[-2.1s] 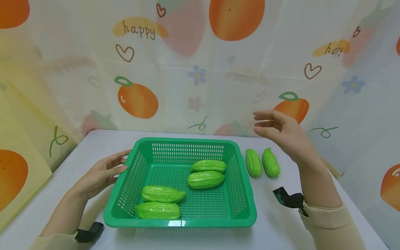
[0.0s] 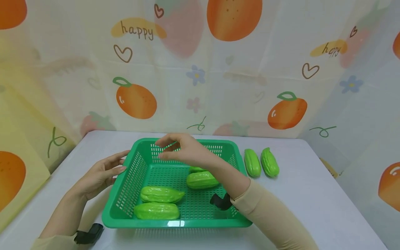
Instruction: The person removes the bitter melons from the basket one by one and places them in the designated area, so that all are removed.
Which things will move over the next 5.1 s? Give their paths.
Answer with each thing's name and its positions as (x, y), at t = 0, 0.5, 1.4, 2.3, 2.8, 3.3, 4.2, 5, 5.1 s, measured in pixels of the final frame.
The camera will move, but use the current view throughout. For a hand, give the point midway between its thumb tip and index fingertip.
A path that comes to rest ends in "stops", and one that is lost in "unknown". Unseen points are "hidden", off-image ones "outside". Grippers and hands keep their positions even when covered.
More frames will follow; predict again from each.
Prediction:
green bitter melon: (161, 194) (161, 194) (161, 194) (161, 194) (162, 194) (160, 191) (154, 175) (162, 150) (165, 147)
right hand: (154, 152) (152, 164) (154, 178) (157, 190) (158, 192) (156, 189) (153, 174) (162, 149) (164, 147)

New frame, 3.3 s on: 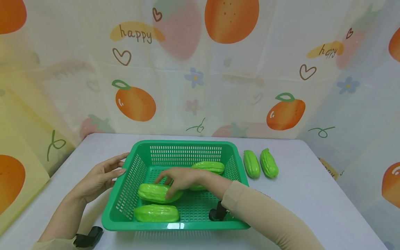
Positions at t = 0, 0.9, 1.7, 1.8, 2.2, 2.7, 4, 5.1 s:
green bitter melon: (159, 193) (154, 177) (161, 152) (164, 149) (171, 147) (179, 144) (239, 125) (275, 141)
right hand: (156, 190) (152, 176) (162, 151) (164, 149) (169, 147) (179, 143) (238, 125) (272, 140)

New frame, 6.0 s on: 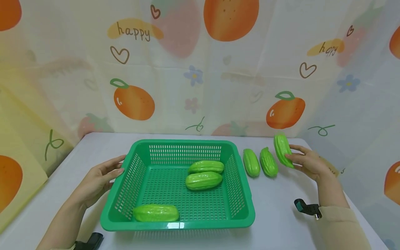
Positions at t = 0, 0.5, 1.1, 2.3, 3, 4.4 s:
green bitter melon: (283, 151) (285, 157) (285, 160) stops
right hand: (281, 151) (282, 156) (283, 160) (284, 161) (284, 161) (288, 147)

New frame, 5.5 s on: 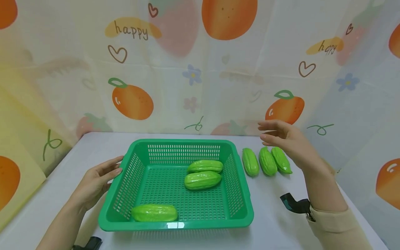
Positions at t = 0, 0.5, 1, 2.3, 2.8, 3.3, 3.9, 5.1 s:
green bitter melon: (154, 212) (154, 212) (154, 212) (154, 212) (154, 212) (154, 212) (155, 213) (151, 204)
right hand: (254, 130) (225, 123) (191, 129) (141, 181) (144, 194) (153, 203) (157, 210) (153, 200)

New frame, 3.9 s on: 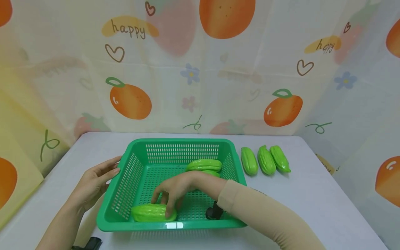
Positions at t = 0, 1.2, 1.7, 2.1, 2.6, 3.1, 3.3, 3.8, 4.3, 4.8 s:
green bitter melon: (154, 212) (149, 203) (147, 193) (150, 180) (160, 160) (177, 144) (185, 138) (203, 131) (222, 126) (237, 128)
right hand: (156, 209) (151, 200) (150, 190) (154, 177) (165, 159) (181, 144) (189, 139) (207, 133) (225, 129) (239, 129)

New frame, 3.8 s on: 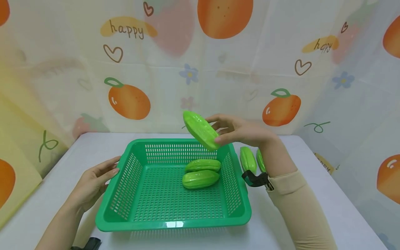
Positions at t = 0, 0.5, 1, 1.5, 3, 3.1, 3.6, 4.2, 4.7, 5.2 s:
green bitter melon: (202, 131) (221, 126) (236, 128) (254, 131) (288, 145) (289, 147) (294, 152) (295, 158) stops
right hand: (205, 133) (223, 129) (238, 129) (256, 133) (288, 149) (289, 150) (294, 156) (298, 159) stops

